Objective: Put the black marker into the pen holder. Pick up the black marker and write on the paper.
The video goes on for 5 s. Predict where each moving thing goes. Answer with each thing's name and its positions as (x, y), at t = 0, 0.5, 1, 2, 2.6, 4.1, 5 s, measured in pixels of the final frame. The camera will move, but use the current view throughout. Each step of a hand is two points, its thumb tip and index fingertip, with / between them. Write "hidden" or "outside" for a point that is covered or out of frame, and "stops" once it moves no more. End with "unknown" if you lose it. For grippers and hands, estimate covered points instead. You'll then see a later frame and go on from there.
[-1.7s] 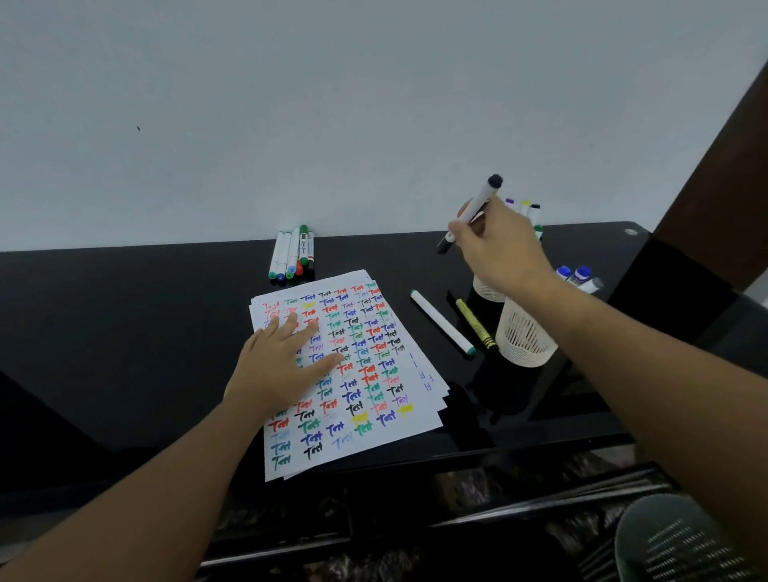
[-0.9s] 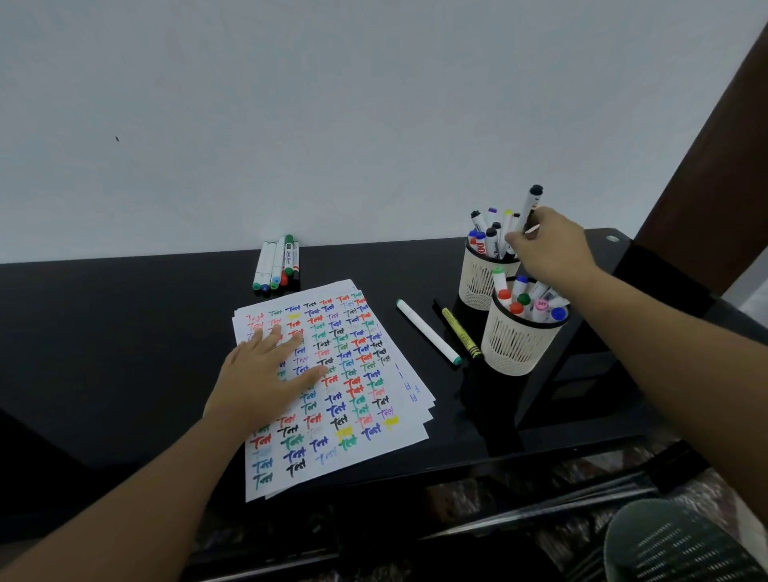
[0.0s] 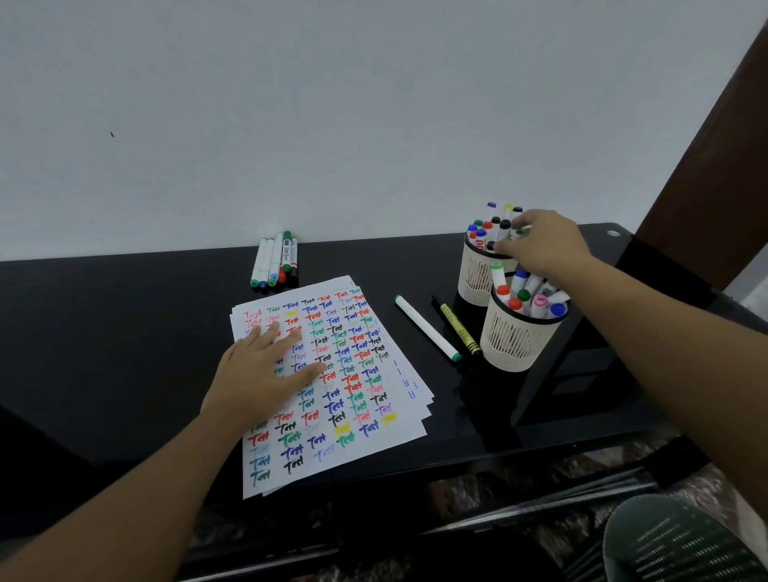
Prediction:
black marker with red 500 label: (294, 256) (294, 256) (294, 256) (301, 259) (306, 262) (367, 350) (419, 333)
black marker cap: hidden hidden hidden (302, 277) (306, 262) (270, 336) (257, 338)
left hand: (321, 364)/(297, 326) (316, 362)/(296, 329) (282, 346)/(267, 322) (277, 339)/(265, 319) (278, 340)/(264, 320) (269, 346)/(258, 310) (303, 374)/(293, 342)
right hand: (493, 240)/(512, 223) (381, 249)/(387, 247) (323, 297)/(313, 283) (298, 282)/(296, 278) (309, 264)/(309, 252) (377, 337)/(354, 318) (383, 338)/(386, 344)

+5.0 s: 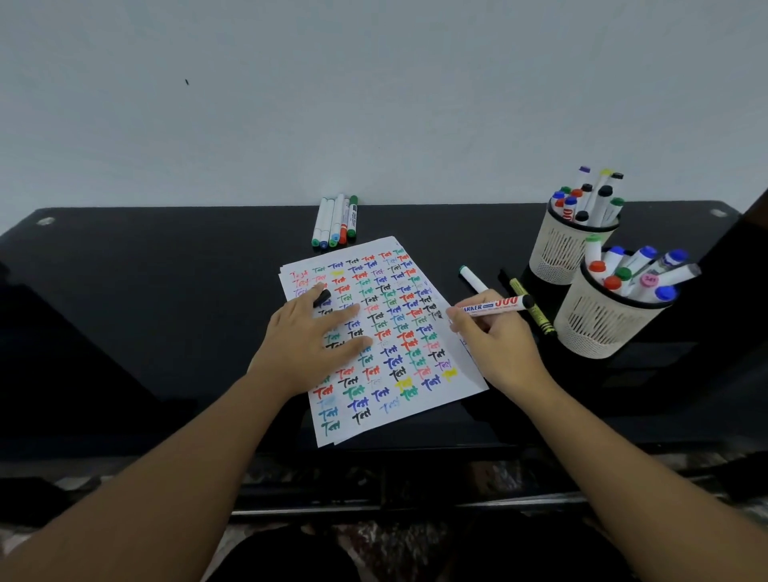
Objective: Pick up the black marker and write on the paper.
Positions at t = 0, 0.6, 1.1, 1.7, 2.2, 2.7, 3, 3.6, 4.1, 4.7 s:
black marker with red 500 label: (492, 307) (488, 309) (485, 311) (493, 308) (489, 309) (493, 311) (479, 321) (392, 295) (382, 305) (370, 311)
black marker cap: (322, 298) (323, 298) (322, 299) (323, 299) (323, 299) (322, 300) (320, 299) (322, 300) (332, 302) (342, 308)
left hand: (366, 337)/(355, 305) (367, 338)/(356, 305) (367, 338)/(354, 306) (366, 339)/(355, 306) (366, 339)/(355, 306) (365, 338)/(354, 303) (324, 305)/(302, 275) (311, 307)/(319, 291) (319, 309)/(325, 290) (329, 316)/(337, 295)
right hand: (452, 309)/(454, 315) (448, 313)/(448, 320) (450, 313)/(451, 322) (457, 310)/(457, 319) (457, 309)/(456, 316) (459, 310)/(459, 314) (457, 316)/(445, 302) (384, 297)/(376, 260) (375, 307)/(368, 296) (367, 315)/(358, 287)

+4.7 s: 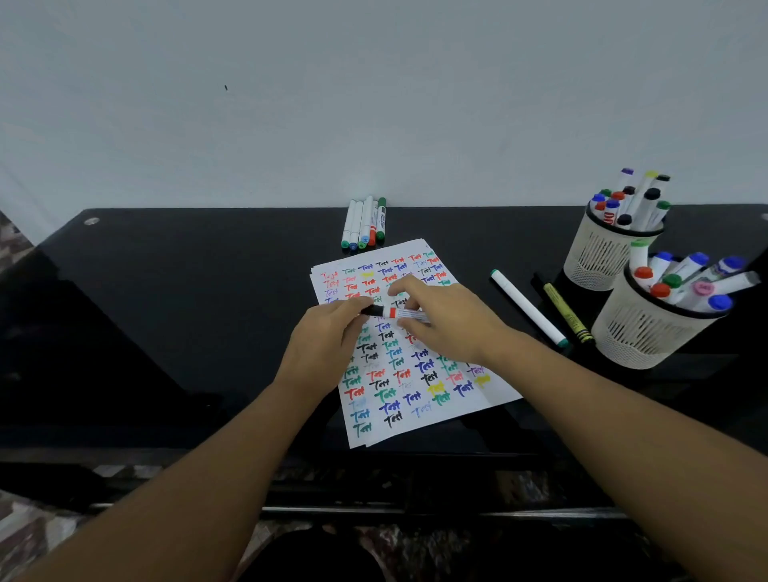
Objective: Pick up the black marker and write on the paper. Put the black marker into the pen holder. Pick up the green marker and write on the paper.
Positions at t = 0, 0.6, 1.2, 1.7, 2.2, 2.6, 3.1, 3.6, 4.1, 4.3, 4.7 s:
black marker with red 500 label: (403, 313) (425, 307) (431, 285) (506, 235) (675, 152) (673, 161) (657, 192) (637, 197) (617, 203) stops
black marker cap: (373, 310) (412, 296) (446, 285) (477, 275) (627, 201) (642, 205) hidden hidden hidden hidden hidden
left hand: (361, 317)/(369, 297) (388, 328)/(365, 296) (388, 328)/(364, 299) (387, 328)/(365, 298) (391, 333)/(365, 300) (392, 333)/(366, 299) (391, 333)/(366, 299) (392, 333)/(367, 302) (373, 310)/(357, 284) stops
right hand: (399, 317)/(389, 288) (419, 311)/(397, 281) (440, 299)/(440, 277) (486, 242)/(495, 236) (651, 157)/(660, 157) (651, 167)/(668, 170) (631, 205)/(646, 213) (578, 190)/(587, 199) (427, 263)/(419, 254) (408, 251)/(395, 238) (391, 239)/(377, 227)

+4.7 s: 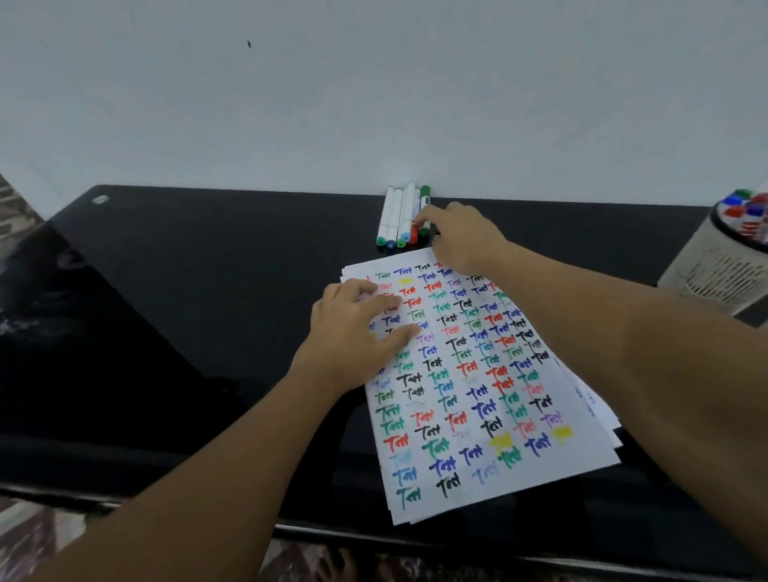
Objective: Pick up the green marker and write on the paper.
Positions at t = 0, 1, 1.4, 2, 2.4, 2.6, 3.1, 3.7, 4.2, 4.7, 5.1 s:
green whiteboard marker: (425, 211) (440, 299) (435, 312) (433, 315) (422, 315) (423, 316) (531, 318) (638, 361) (618, 362) (614, 358) (625, 359)
green marker cap: (425, 192) (412, 303) (415, 311) (416, 315) (412, 317) (414, 318) (406, 313) (415, 314) stops
left hand: (414, 324)/(399, 293) (401, 319)/(401, 289) (407, 323)/(403, 292) (408, 326)/(404, 301) (401, 323)/(402, 301) (406, 324)/(401, 307) (405, 324)/(393, 288) (463, 405)/(437, 336) stops
right hand: (437, 237)/(420, 222) (475, 296)/(465, 289) (431, 315)/(427, 302) (426, 324)/(418, 297) (417, 320)/(434, 319) (420, 320)/(439, 317) (531, 300)/(497, 292) (584, 353)/(574, 360) (569, 358)/(571, 361) stops

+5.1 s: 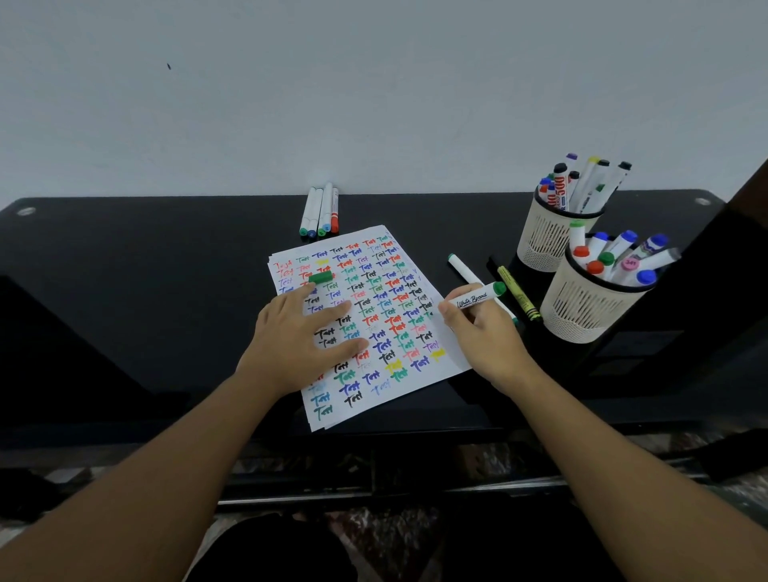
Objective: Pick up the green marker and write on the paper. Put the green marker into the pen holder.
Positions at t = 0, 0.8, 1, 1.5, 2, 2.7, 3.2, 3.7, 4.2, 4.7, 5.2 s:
green whiteboard marker: (475, 296) (474, 297) (471, 299) (479, 297) (447, 299) (388, 282) (371, 288) (382, 277) (400, 276) (415, 236) (603, 144)
green marker cap: (320, 277) (320, 277) (320, 277) (320, 277) (320, 281) (337, 278) (348, 286) (366, 267) (389, 266) (405, 222) (632, 108)
left hand: (360, 339)/(344, 303) (361, 340)/(345, 303) (360, 340)/(344, 304) (347, 320)/(334, 310) (319, 279)/(319, 270) (334, 284)/(337, 270) (344, 293)/(347, 272) (356, 296)/(338, 254) (359, 299)/(338, 280) stops
right hand: (443, 301)/(444, 306) (446, 300)/(448, 304) (447, 301)/(448, 306) (453, 294)/(451, 289) (447, 291)/(437, 267) (393, 284)/(385, 274) (368, 289)/(362, 267) (380, 283)/(361, 239) (398, 288)/(375, 258) (406, 244)/(407, 238) (599, 135)/(629, 111)

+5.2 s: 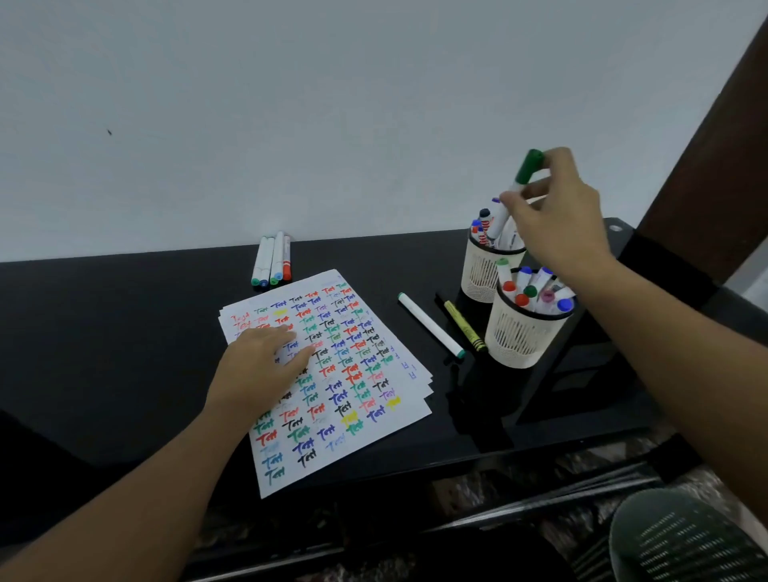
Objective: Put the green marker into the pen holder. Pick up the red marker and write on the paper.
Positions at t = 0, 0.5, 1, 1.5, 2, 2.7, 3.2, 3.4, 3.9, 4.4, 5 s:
green whiteboard marker: (514, 194) (532, 190) (528, 235) (531, 209) (493, 213) stops
green marker cap: (529, 167) (533, 170) (522, 207) (513, 240) hidden hidden hidden hidden hidden hidden hidden
white marker with red cap: (287, 258) (287, 258) (287, 258) (287, 258) (287, 258) (287, 258) (285, 258) (284, 258) (289, 258) (298, 309) (291, 329)
left hand: (310, 346)/(290, 328) (311, 346)/(290, 328) (309, 345)/(291, 330) (299, 345)/(292, 329) (301, 346)/(293, 330) (287, 347)/(264, 320) (283, 344)/(265, 319) (282, 343)/(264, 319) (281, 342)/(263, 319) (273, 339)/(255, 306) (267, 341)/(267, 323)
right hand: (508, 188)/(529, 167) (528, 192)/(535, 164) (520, 218)/(508, 225) (515, 216)/(518, 222) (501, 221)/(507, 225) (345, 271)/(342, 257) (299, 275)/(283, 271) (302, 275)/(276, 272) (299, 264)/(283, 249) (295, 310)/(286, 296) (287, 330)/(287, 309)

